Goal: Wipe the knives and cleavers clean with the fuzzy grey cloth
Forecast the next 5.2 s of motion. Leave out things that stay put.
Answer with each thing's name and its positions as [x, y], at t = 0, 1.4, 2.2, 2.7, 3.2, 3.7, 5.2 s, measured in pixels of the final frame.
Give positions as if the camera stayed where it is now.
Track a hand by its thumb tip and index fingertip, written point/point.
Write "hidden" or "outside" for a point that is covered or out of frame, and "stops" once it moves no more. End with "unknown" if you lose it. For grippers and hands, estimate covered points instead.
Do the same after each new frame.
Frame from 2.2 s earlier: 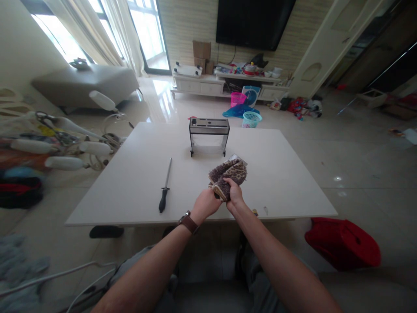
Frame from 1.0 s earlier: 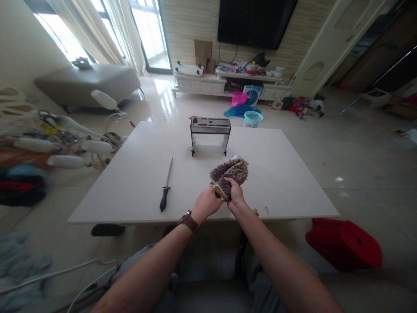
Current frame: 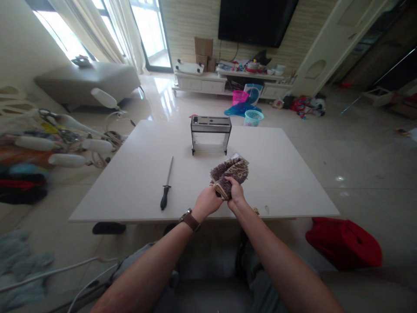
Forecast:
fuzzy grey cloth: [231, 173] [231, 173] [231, 173] [231, 173] [231, 174] hidden [249, 162]
steel cleaver with black handle: [232, 167] [231, 167] [231, 167] [230, 167] [231, 167] [227, 177] [216, 168]
left hand: [223, 196]/[223, 194] [223, 196]/[224, 192] [224, 197]/[224, 192] [224, 196]/[224, 192] [224, 196]/[224, 192] [216, 198]/[216, 200] [194, 179]/[198, 177]

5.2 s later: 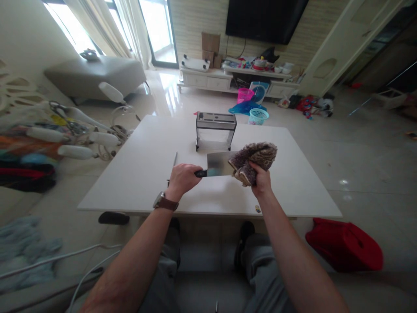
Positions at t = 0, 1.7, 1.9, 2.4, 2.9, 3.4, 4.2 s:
fuzzy grey cloth: [253, 160] [247, 160] [236, 165] [271, 162] [255, 157] [239, 167] [234, 163]
steel cleaver with black handle: [220, 164] [223, 156] [234, 159] [233, 166] [202, 136] [234, 148] [231, 144]
left hand: [198, 174]/[202, 173] [207, 174]/[210, 175] [215, 176]/[216, 180] [214, 179]/[214, 182] [201, 153]/[204, 160] [222, 172]/[216, 181] [220, 180]/[214, 181]
right hand: [248, 163]/[251, 160] [240, 163]/[239, 162] [229, 168]/[232, 167] [262, 160]/[261, 160] [257, 157]/[247, 152] [237, 164]/[233, 162] [233, 168]/[234, 164]

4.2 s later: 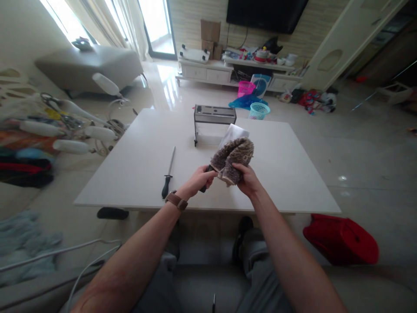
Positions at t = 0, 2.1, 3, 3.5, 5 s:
fuzzy grey cloth: [233, 158] [225, 169] [221, 166] [221, 166] hidden
steel cleaver with black handle: [230, 138] [203, 133] [226, 143] [225, 138] [206, 145]
left hand: [218, 175]/[212, 177] [215, 167]/[208, 165] [216, 168]/[216, 169] [220, 168]/[217, 167] unknown

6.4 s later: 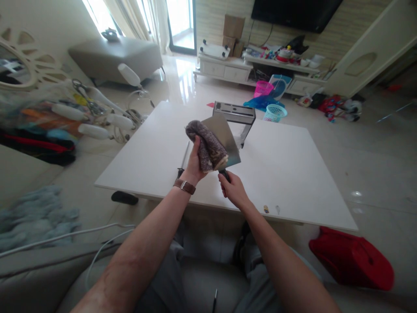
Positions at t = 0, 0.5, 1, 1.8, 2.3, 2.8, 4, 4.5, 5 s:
fuzzy grey cloth: [208, 146] [208, 146] [189, 140] [194, 146] [197, 149] [197, 149] [193, 148] [193, 144] [207, 148]
steel cleaver with black handle: [225, 142] [220, 142] [213, 159] [219, 164] [220, 167] [220, 167] [213, 148] [221, 144] [221, 145]
left hand: [201, 134]/[215, 137] [206, 138]/[206, 135] [185, 127]/[194, 127] unknown
right hand: [218, 174]/[221, 181] [215, 177]/[220, 185] [215, 181]/[223, 189] [229, 186]/[236, 192] [228, 188]/[236, 193] [228, 190]/[234, 194] [231, 171]/[235, 172] [231, 170]/[239, 171] [231, 173]/[235, 172]

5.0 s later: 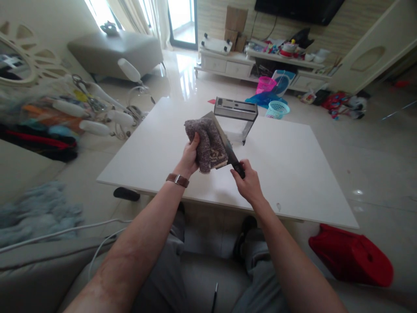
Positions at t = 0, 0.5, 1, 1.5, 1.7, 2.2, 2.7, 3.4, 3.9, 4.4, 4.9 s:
fuzzy grey cloth: [208, 144] [206, 142] [212, 148] [209, 144] [218, 155] [212, 149] [225, 161] [226, 164] [223, 159] [220, 158] [219, 158]
steel cleaver with black handle: [223, 142] [221, 145] [224, 139] [223, 138] [226, 131] [226, 135] [229, 130] [229, 131] [227, 128] [231, 131] [242, 131]
left hand: [199, 131]/[206, 134] [196, 131]/[199, 133] [209, 137]/[208, 137] [202, 133]/[207, 136] [217, 144]/[216, 144] [210, 138]/[210, 140] [228, 152]/[224, 150] [232, 157]/[229, 152] [229, 155]/[223, 149] [222, 151]/[221, 147] [223, 152]/[221, 147]
right hand: [232, 170]/[237, 169] [227, 170]/[231, 172] [230, 169]/[233, 172] [230, 168]/[233, 170] [232, 168]/[235, 170] [232, 167]/[236, 170] [239, 163]/[238, 169] [241, 163]/[238, 168] [239, 161]/[237, 167] [241, 162]/[239, 168] [247, 160]/[245, 166]

